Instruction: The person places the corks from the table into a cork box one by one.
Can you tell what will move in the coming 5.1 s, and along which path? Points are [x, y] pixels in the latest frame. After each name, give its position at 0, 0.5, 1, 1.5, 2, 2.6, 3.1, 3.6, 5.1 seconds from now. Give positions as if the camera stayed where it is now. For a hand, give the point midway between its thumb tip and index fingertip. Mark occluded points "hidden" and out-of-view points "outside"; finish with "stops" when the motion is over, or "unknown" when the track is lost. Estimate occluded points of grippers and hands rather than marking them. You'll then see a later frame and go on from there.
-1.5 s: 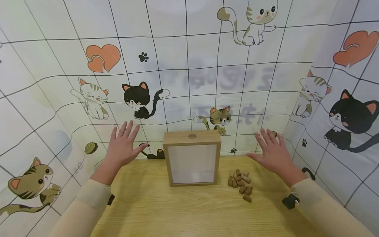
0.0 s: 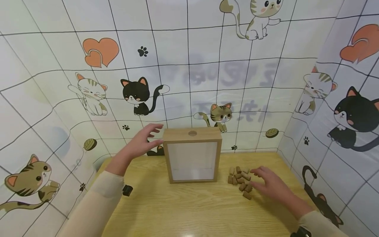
brown cork: [247, 196] [247, 196] [247, 196] [246, 195] [245, 195] [244, 186] [241, 167] [238, 143] [208, 126]
right hand: [253, 178] [250, 189] [246, 194] [246, 196] [245, 195] [245, 187] [243, 167] [240, 145] [208, 129]

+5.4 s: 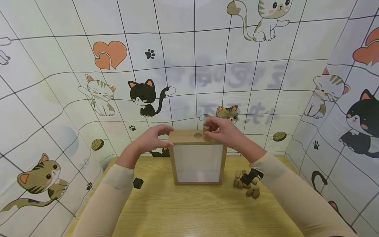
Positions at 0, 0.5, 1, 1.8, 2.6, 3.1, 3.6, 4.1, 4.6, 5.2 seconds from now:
brown cork: [206, 129] [200, 131] [198, 134] [204, 176] stops
right hand: [207, 130] [201, 132] [200, 134] [216, 133] [253, 158] [260, 175] [258, 187] [257, 195] stops

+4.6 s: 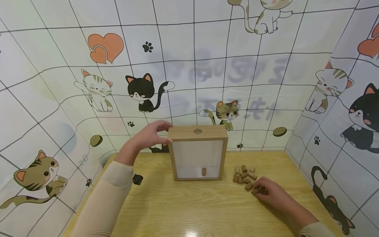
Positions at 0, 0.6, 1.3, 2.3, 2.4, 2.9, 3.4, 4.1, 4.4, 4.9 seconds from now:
brown cork: [255, 190] [253, 190] [254, 173] [247, 138] [245, 136] [233, 128] [221, 126] [205, 126] [199, 127] [198, 128]
right hand: [256, 192] [254, 191] [257, 175] [249, 140] [247, 139] [235, 130] [223, 127] [210, 127] [205, 127] [200, 128]

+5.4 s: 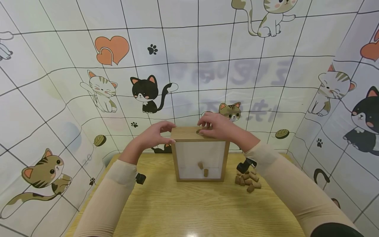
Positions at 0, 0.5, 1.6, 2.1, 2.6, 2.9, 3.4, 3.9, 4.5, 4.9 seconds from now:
light tan cork: [257, 185] [257, 185] [257, 185] [257, 185] [257, 185] [257, 185] [258, 184] [258, 184] [260, 178] [258, 168]
right hand: [202, 130] [209, 129] [255, 151] [260, 172] [262, 182] [261, 185] [260, 186] [261, 186] [263, 179] [261, 169]

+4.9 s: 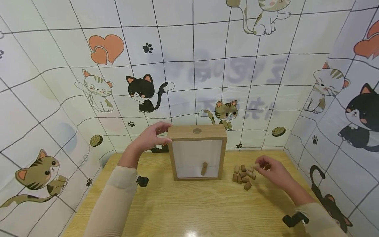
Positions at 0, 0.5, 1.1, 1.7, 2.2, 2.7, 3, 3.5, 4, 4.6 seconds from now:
light tan cork: [255, 165] [248, 156] [237, 139] [221, 128] [210, 125] [203, 124] [199, 125] [198, 127] [197, 130] [190, 170]
right hand: [257, 166] [251, 155] [242, 139] [227, 129] [213, 124] [206, 122] [202, 123] [199, 127] [198, 129] [207, 127]

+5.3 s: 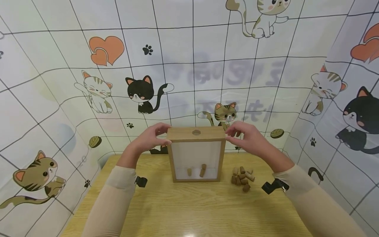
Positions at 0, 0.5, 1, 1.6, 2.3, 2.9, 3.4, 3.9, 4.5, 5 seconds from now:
brown cork: [246, 188] [246, 188] [246, 188] [246, 188] [246, 188] [245, 187] [245, 188] [246, 186] [246, 181] [245, 174]
right hand: [229, 138] [244, 152] [248, 166] [249, 178] [248, 187] [247, 189] [247, 189] [248, 188] [250, 182] [248, 175]

